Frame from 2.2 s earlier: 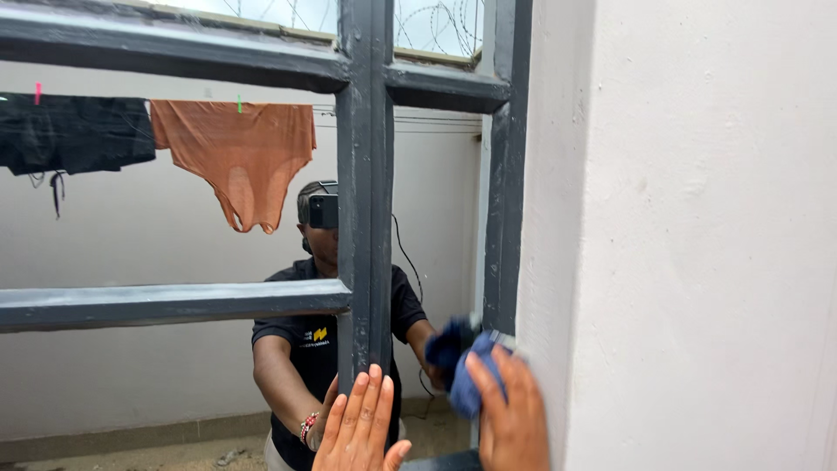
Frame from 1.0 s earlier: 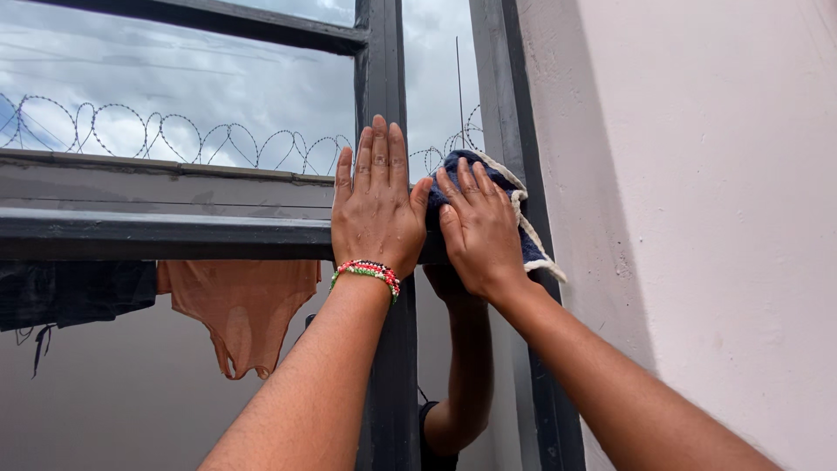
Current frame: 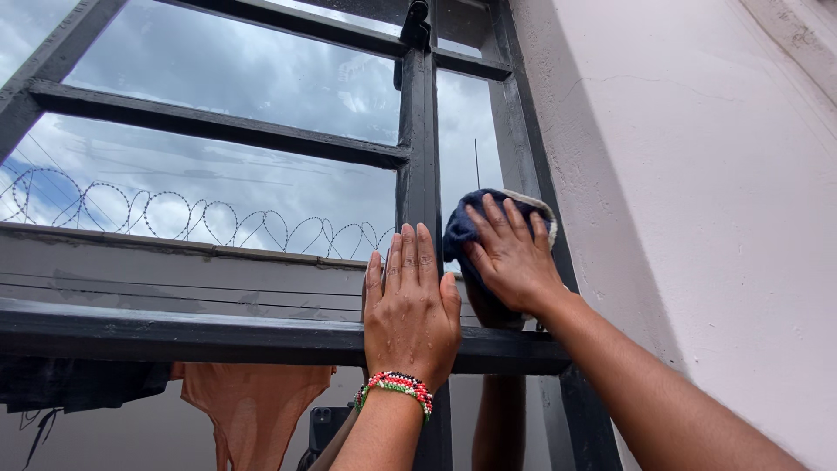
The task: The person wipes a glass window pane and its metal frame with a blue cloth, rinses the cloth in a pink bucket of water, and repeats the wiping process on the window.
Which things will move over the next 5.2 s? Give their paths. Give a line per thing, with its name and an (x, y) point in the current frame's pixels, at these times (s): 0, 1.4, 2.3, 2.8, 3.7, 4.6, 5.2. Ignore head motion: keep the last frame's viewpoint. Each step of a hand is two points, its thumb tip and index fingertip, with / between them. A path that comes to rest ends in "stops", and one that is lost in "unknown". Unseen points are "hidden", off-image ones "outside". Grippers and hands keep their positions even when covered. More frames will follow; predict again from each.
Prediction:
blue cloth with white trim: (494, 229) outside outside outside hidden hidden hidden
left hand: (448, 276)/(416, 227) outside outside unknown
right hand: (470, 249)/(471, 211) outside outside outside unknown

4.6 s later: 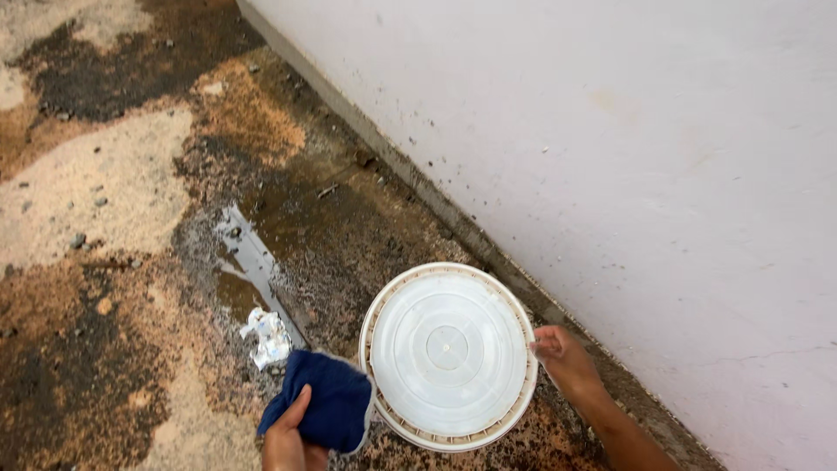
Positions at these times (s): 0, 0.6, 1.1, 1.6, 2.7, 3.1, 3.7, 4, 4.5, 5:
blue cloth with white trim: (324, 399) (261, 442) outside outside outside outside outside outside outside outside
white lidded bucket: (447, 353) (437, 387) (343, 429) outside outside outside hidden hidden hidden hidden
left hand: (306, 387)/(316, 372) (231, 437)/(256, 423) outside outside outside outside outside outside outside outside
right hand: (532, 343)/(537, 334) (501, 371)/(522, 359) (422, 394)/(454, 359) (232, 433)/(274, 409) outside outside outside outside outside outside

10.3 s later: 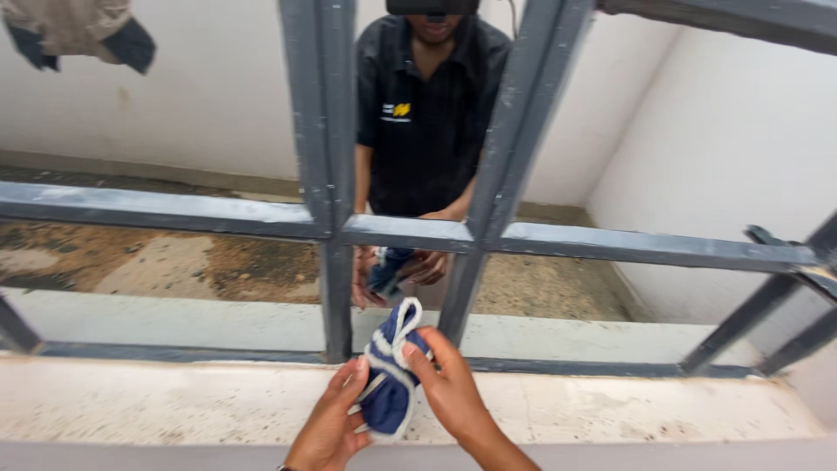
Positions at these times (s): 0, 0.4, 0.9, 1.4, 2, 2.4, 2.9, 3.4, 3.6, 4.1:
blue cloth with white trim: (391, 370) (445, 382) (499, 256) (480, 282) (495, 344) (551, 299) (600, 371) (503, 377) (436, 405) (137, 440)
left hand: (364, 365)/(368, 368) (427, 370)/(417, 360) (406, 323)/(409, 308) (383, 356)/(390, 350) (409, 351)/(416, 348) (417, 353)/(427, 353) (387, 350)/(398, 349) (482, 392)/(433, 348) (439, 406)/(415, 369) (70, 461)/(117, 413)
right hand: (411, 350)/(408, 342) (449, 410)/(481, 360) (500, 295)/(498, 275) (488, 322)/(472, 312) (520, 355)/(501, 342) (579, 310)/(570, 299) (627, 393)/(607, 370) (506, 380)/(506, 361) (456, 392)/(458, 371) (169, 462)/(182, 395)

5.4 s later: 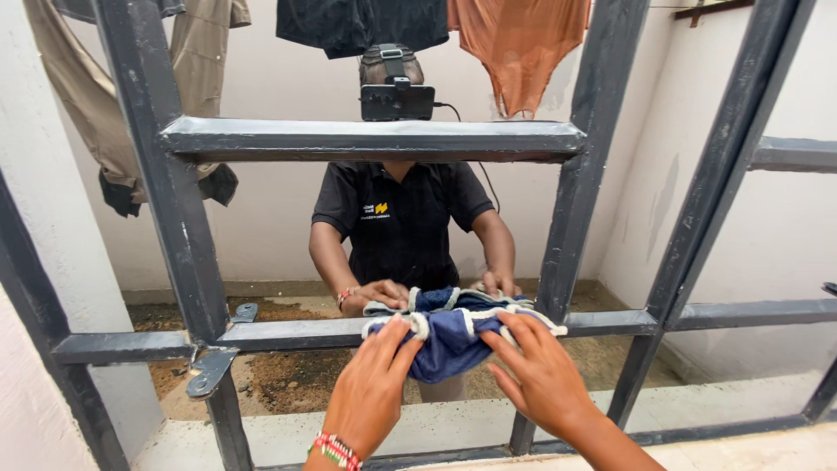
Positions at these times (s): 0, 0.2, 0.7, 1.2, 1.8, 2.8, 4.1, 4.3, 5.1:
blue cloth with white trim: (455, 340) (456, 343) (335, 359) (346, 359) (436, 378) outside (82, 417) (90, 430) outside
left hand: (401, 365)/(416, 333) (429, 380)/(422, 349) (301, 406)/(297, 364) (298, 407)/(290, 380) (382, 389)/(390, 378) outside outside outside outside
right hand: (496, 358)/(488, 328) (489, 345)/(494, 311) (341, 372)/(325, 350) (345, 377)/(324, 359) (494, 369)/(491, 357) outside outside/(55, 447) (128, 463)/(66, 445) outside

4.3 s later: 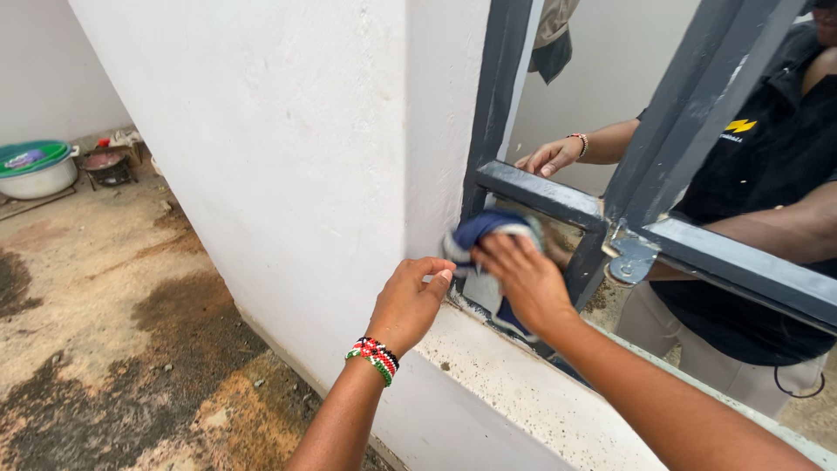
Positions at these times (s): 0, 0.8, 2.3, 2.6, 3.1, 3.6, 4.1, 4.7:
blue cloth with white trim: (490, 249) (548, 361) outside outside outside outside outside (220, 378)
left hand: (448, 274)/(452, 271) (461, 285)/(463, 279) outside/(662, 32) (773, 21)/(789, 56) outside outside (622, 232)/(590, 123) outside
right hand: (503, 287)/(477, 250) (535, 363)/(530, 360) outside outside outside outside outside (163, 352)/(195, 303)

